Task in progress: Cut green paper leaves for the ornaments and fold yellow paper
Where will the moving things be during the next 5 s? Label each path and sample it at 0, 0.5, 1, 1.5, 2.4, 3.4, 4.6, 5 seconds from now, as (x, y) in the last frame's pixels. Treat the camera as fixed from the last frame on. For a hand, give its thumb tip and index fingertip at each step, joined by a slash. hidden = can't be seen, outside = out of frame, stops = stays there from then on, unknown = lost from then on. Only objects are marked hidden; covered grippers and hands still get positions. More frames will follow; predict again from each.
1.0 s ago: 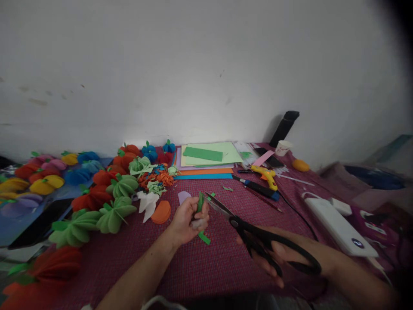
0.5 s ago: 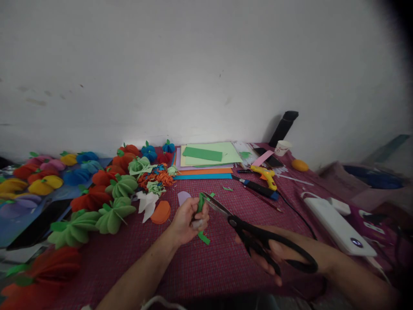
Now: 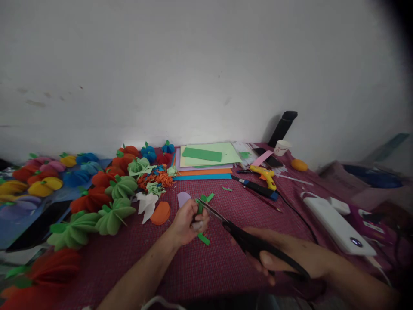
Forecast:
black-handled scissors: (244, 237) (241, 239) (251, 236) (248, 234) (249, 234) (250, 233) (219, 195) (225, 178)
bunch of green paper strips: (200, 205) (199, 204) (199, 202) (199, 203) (199, 203) (199, 203) (210, 214) (211, 196)
left hand: (202, 204)/(203, 214) (201, 201)/(205, 210) (198, 199)/(196, 214) (199, 199)/(196, 215) (199, 199)/(196, 214) (199, 199)/(197, 215) (210, 209)/(211, 227) (201, 199)/(212, 198)
right hand: (259, 260)/(240, 252) (258, 270)/(234, 244) (279, 259)/(245, 248) (269, 254)/(241, 245) (272, 253)/(243, 246) (275, 252)/(242, 246) (217, 214)/(214, 198) (219, 195)/(219, 184)

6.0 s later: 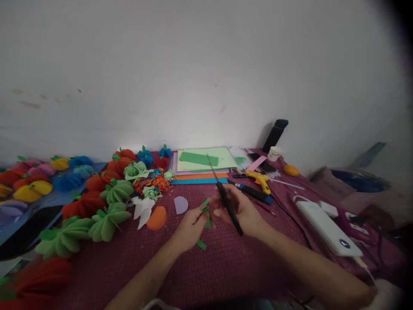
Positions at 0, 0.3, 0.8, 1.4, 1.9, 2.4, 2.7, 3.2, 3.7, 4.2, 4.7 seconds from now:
black-handled scissors: (223, 195) (214, 200) (229, 203) (247, 251) (244, 249) (242, 250) (241, 249) (243, 248) stops
bunch of green paper strips: (205, 208) (208, 216) (199, 209) (197, 210) stops
left hand: (210, 213)/(217, 222) (214, 224)/(220, 230) (198, 214)/(206, 220) (197, 214)/(204, 218) (198, 213)/(204, 218) (197, 213)/(199, 219) (198, 213)/(201, 219) (196, 212)/(202, 216) (197, 212)/(201, 217) (198, 212)/(202, 218) (195, 207)/(198, 216)
right hand: (216, 215)/(218, 191) (210, 215)/(210, 196) (227, 220)/(219, 207) (257, 265)/(234, 263) (251, 262)/(233, 262) (250, 269)/(229, 262) (249, 265)/(230, 262) (250, 264)/(232, 261) (251, 267)/(231, 262) (249, 264)/(231, 261) (247, 261)/(231, 260)

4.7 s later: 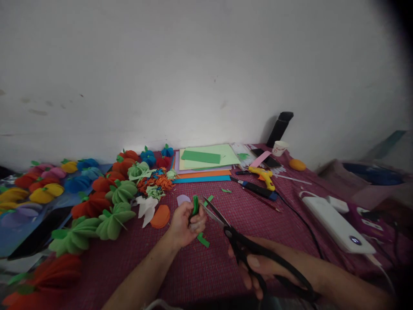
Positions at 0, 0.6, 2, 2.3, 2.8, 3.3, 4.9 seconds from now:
right hand: (248, 260)/(232, 258) (246, 257)/(231, 258) (242, 251)/(234, 253) (241, 250)/(232, 254) (246, 256)/(234, 254) (254, 259)/(234, 264) (250, 254)/(234, 261)

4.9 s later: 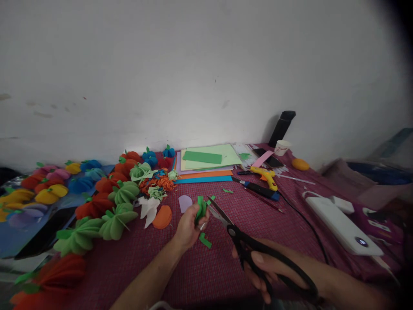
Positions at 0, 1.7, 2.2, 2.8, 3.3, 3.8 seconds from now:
black-handled scissors: (245, 243) (246, 245) (245, 243) (246, 244) (248, 240) (223, 191)
right hand: (252, 255)/(236, 262) (253, 257)/(237, 263) (252, 254)/(237, 262) (252, 254)/(236, 261) (250, 256)/(240, 250) (214, 210)/(218, 193)

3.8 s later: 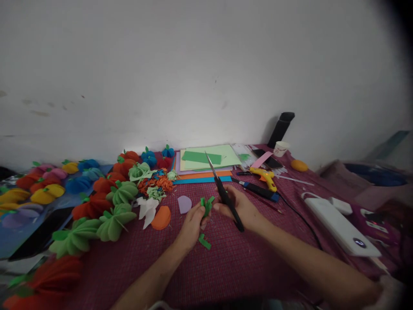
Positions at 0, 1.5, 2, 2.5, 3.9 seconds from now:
black-handled scissors: (223, 192) (222, 193) (227, 187) hidden (212, 193)
bunch of green paper strips: (205, 207) (213, 209) (181, 195) (196, 200) (193, 204)
single green paper strip: (211, 200) (211, 200) (211, 200) (211, 200) (206, 218)
right hand: (214, 211)/(218, 193) (214, 209)/(216, 196) (233, 197)/(227, 185) unknown

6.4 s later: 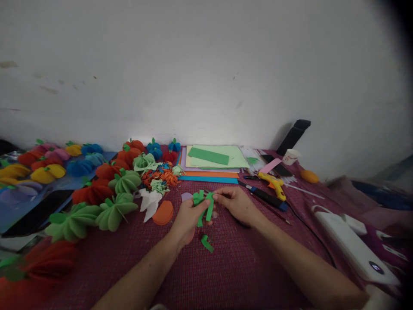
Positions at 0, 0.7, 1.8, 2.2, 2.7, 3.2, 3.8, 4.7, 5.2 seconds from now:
bunch of green paper strips: (203, 205) (205, 205) (206, 210) (207, 209) (207, 210) (210, 213) (210, 213) (216, 217) (217, 217)
right hand: (214, 196)/(212, 201) (213, 202)/(215, 195) (214, 200)/(213, 200) (213, 201)/(211, 195) (220, 196)/(219, 195) (213, 203)/(212, 205) (217, 196)/(216, 196) (217, 207)/(213, 206) (216, 207)/(211, 201)

